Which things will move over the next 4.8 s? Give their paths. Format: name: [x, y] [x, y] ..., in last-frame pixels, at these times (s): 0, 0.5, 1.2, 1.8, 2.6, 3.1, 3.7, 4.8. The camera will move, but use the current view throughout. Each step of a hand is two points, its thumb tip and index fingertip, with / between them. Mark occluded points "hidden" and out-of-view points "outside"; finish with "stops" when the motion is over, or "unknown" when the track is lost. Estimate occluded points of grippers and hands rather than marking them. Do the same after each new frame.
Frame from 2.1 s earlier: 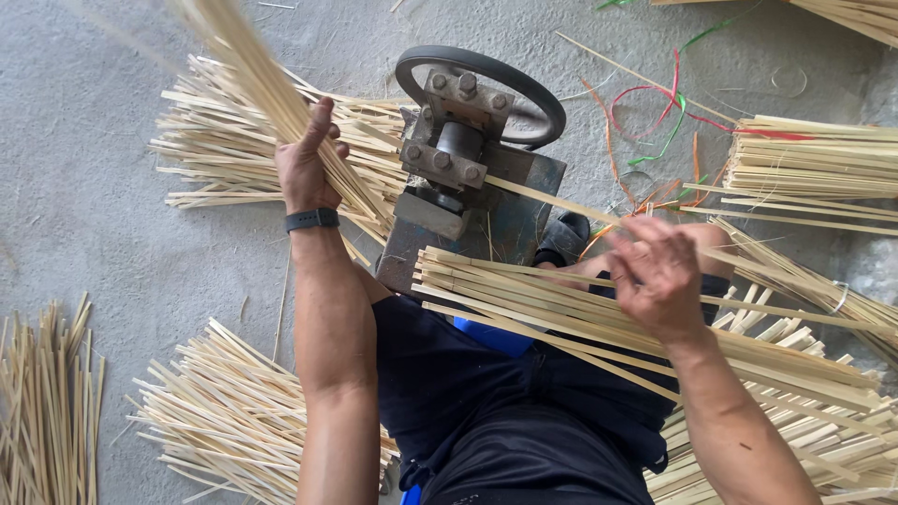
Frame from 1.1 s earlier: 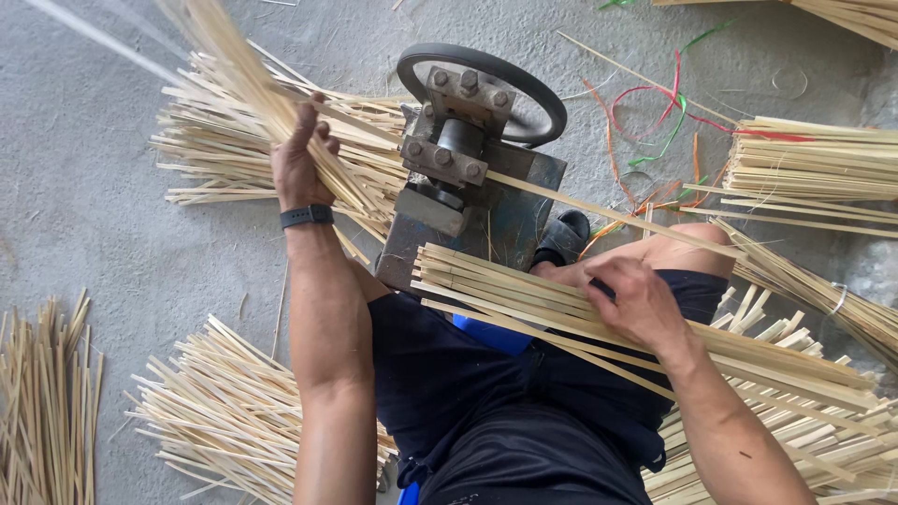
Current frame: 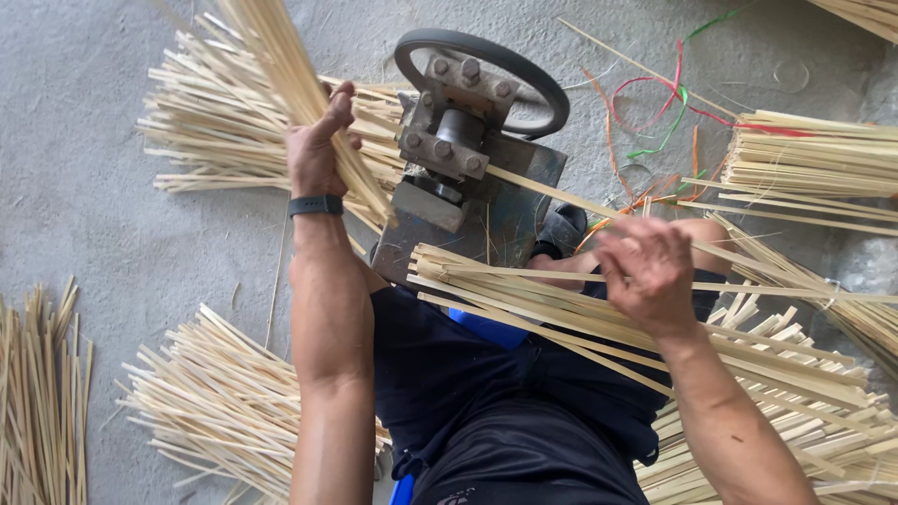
bunch of thin split bamboo strips: [309, 101] [323, 101] [313, 97] [298, 99] [302, 101] [300, 106] [312, 113] [298, 126]
left hand: [343, 100]/[328, 85] [344, 83]/[337, 71] [336, 83]/[321, 70] [290, 74]/[309, 80] [324, 84]/[312, 67] [280, 74]/[302, 83] [322, 86]/[335, 77] [284, 90]/[301, 92]
right hand: [600, 254]/[604, 240] [678, 241]/[678, 243] [600, 297]/[603, 290] [656, 263]/[658, 256] [609, 269]/[613, 262] [666, 218]/[670, 220] [648, 260]/[651, 246] [694, 243]/[695, 237]

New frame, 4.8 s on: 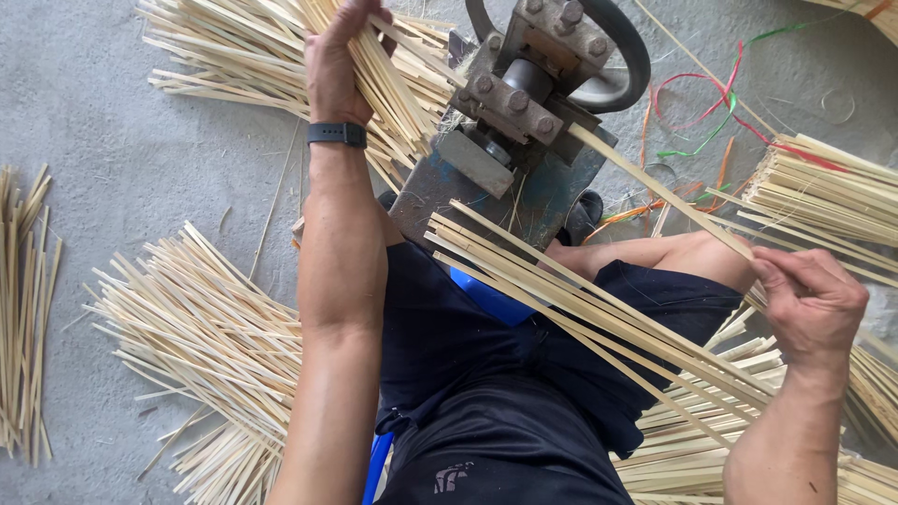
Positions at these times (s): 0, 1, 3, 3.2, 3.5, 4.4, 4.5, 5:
bunch of thin split bamboo strips: [362, 49] hidden [376, 66] [358, 61] [372, 67] [365, 56] [354, 58] [375, 67]
single flat bamboo strip: hidden hidden [658, 266] [673, 210] [619, 178] hidden hidden hidden
single flat bamboo strip: hidden hidden hidden hidden hidden [628, 292] [628, 290] [711, 262]
right hand: [742, 263]/[745, 257] [728, 250]/[730, 252] [677, 265]/[678, 264] [722, 238]/[723, 238] [632, 228]/[641, 212] [630, 296]/[636, 288] [636, 295]/[644, 279] [739, 291]/[746, 275]

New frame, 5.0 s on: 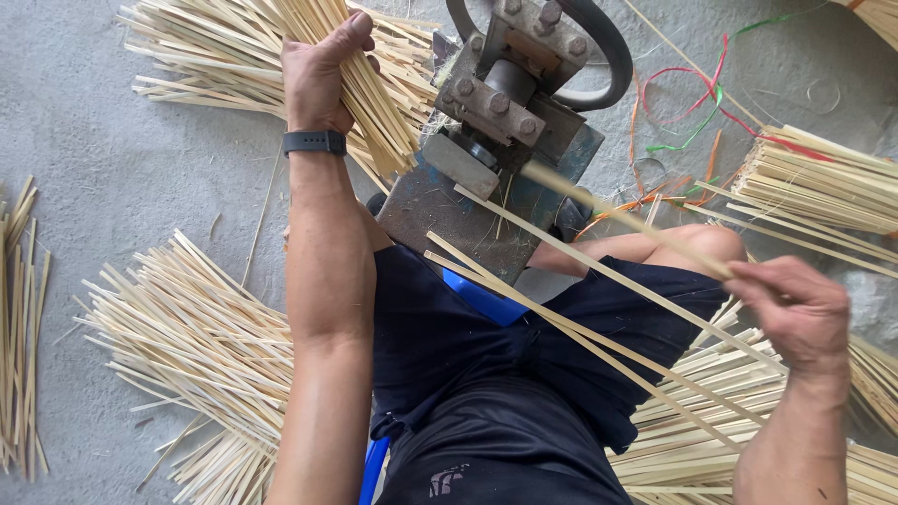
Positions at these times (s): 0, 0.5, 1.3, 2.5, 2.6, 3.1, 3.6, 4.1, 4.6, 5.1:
bunch of thin split bamboo strips: [351, 70] [354, 66] [289, 54] [352, 62] [355, 58] [325, 54] [335, 57] [347, 62] [122, 155] [201, 455]
single flat bamboo strip: [695, 255] [595, 184] hidden hidden hidden hidden hidden hidden hidden hidden
single flat bamboo strip: [631, 288] [648, 299] [636, 203] hidden hidden hidden hidden hidden hidden hidden
single flat bamboo strip: [582, 341] [582, 341] [582, 341] [582, 341] [585, 340] [715, 247] [647, 213] [407, 79] hidden hidden
left hand: [361, 20]/[355, 19] [362, 21]/[366, 3] [272, 6]/[278, 3] [363, 20]/outside [364, 18]/[372, 0] [305, 2]/[323, 5] [343, 21]/outside [352, 21]/[363, 9] [120, 129]/[112, 126] [235, 441]/[168, 504]
right hand: [723, 283]/[729, 268] [617, 260]/[624, 251] [645, 234]/[650, 216] [583, 275]/[579, 250] [557, 318]/[559, 299] [714, 251]/[713, 240] [633, 219]/[639, 194] [622, 249]/[624, 235] [595, 275]/[595, 266] [563, 229]/[567, 222]

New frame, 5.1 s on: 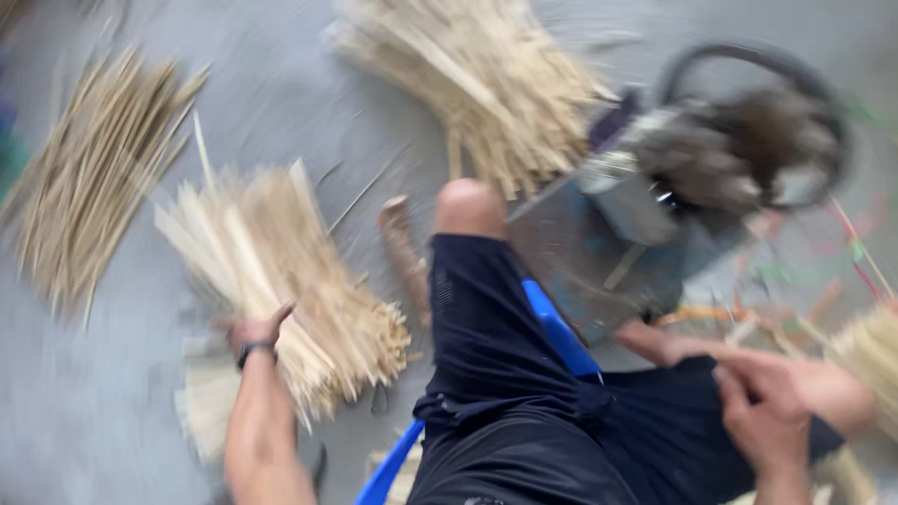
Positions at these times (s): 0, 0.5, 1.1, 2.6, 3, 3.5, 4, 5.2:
large bundle of flat bamboo strips: [870, 358] [870, 358] [764, 136] [832, 322] outside [804, 472] [707, 482] outside
orange plastic tie string: outside outside outside [819, 324] outside [863, 491] outside [798, 493]
red plastic string: [856, 252] [856, 252] [856, 252] [498, 301] [878, 366] stops
left hand: [291, 305]/[210, 312] [479, 344]/[473, 323] [480, 350]/[476, 334] [550, 385]/[546, 349] [720, 460]/[712, 333] [661, 345]/[735, 378] [684, 373]/[731, 400] outside
right hand: [729, 367]/[735, 364] [660, 223]/[671, 216] [712, 155]/[747, 185] [793, 368]/[801, 366] outside outside outside outside

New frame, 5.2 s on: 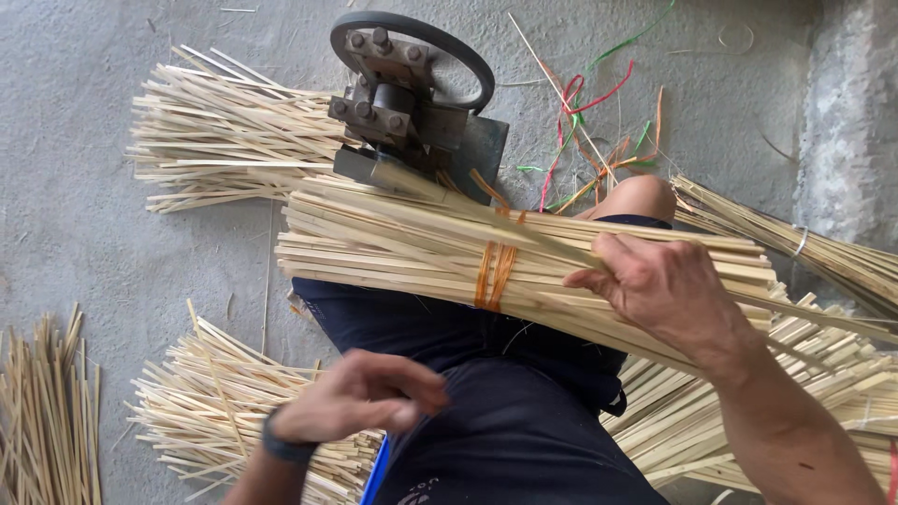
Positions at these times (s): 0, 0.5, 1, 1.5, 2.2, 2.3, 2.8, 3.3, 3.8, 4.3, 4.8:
large bundle of flat bamboo strips: [522, 274] [514, 272] [519, 290] [517, 288] [513, 284] [516, 280] [515, 282] [511, 282] [503, 275] [498, 283] [507, 261]
orange plastic tie string: [495, 269] [490, 254] [568, 258] [514, 246] [485, 260] [476, 264] [641, 156] [764, 259] [690, 169] [628, 224] [642, 50]
left hand: [411, 398]/[436, 382] [443, 310]/[448, 240] [434, 303]/[457, 275] [433, 304]/[454, 267] [428, 315]/[448, 280] [430, 319]/[445, 279] [429, 322]/[441, 277] [433, 334]/[442, 276] [435, 341]/[439, 277] [430, 344]/[432, 282] [492, 286]/[458, 217]
right hand: [563, 285]/[604, 268] [495, 243]/[508, 231] [719, 115]/[689, 122] [506, 267]/[494, 265] [551, 245]/[530, 242] [500, 269]/[485, 260] [673, 103]/[681, 85] [710, 189]/[701, 149] [658, 249]/[616, 189] [686, 201]/[667, 201] [564, 203]/[559, 168]

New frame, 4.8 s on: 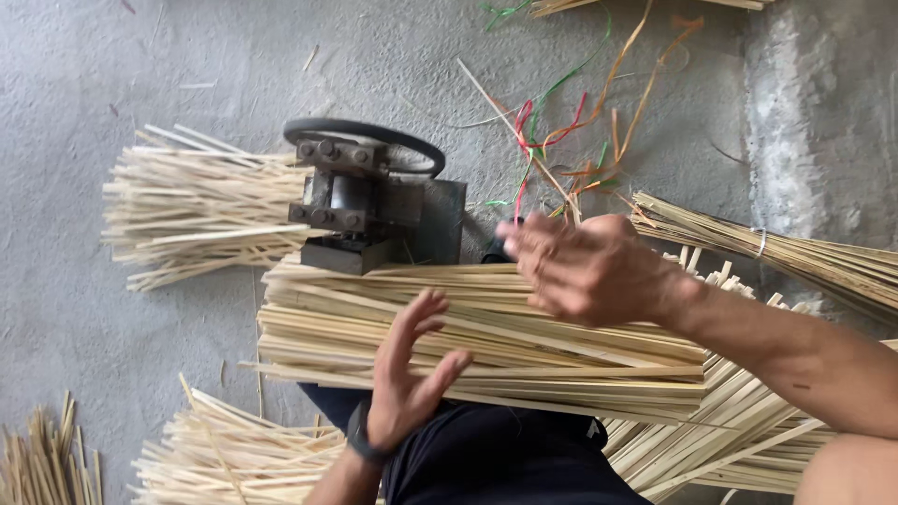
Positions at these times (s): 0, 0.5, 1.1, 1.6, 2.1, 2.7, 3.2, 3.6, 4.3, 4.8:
large bundle of flat bamboo strips: [480, 334] [480, 334] [480, 334] [492, 325] [539, 330] [533, 324] stops
single flat bamboo strip: hidden hidden hidden hidden hidden [586, 243] [522, 204] [285, 166] [216, 152] [201, 145]
left hand: [470, 357]/[432, 291] [516, 302]/[523, 277] [494, 304]/[484, 275] [285, 279]/[261, 260] [348, 282]/[310, 262] [348, 291]/[337, 272] [281, 189]/[282, 183] [277, 164]/[287, 158] [268, 161]/[280, 164] [243, 157]/[264, 155]
right hand: [532, 277]/[526, 242] [549, 331]/[554, 316] [520, 313]/[530, 294] [499, 286]/[507, 280] [550, 262]/[551, 248] [585, 244]/[587, 236] [517, 234]/[517, 212] [537, 297]/[532, 291] [494, 264]/[493, 245] [568, 254]/[564, 246]

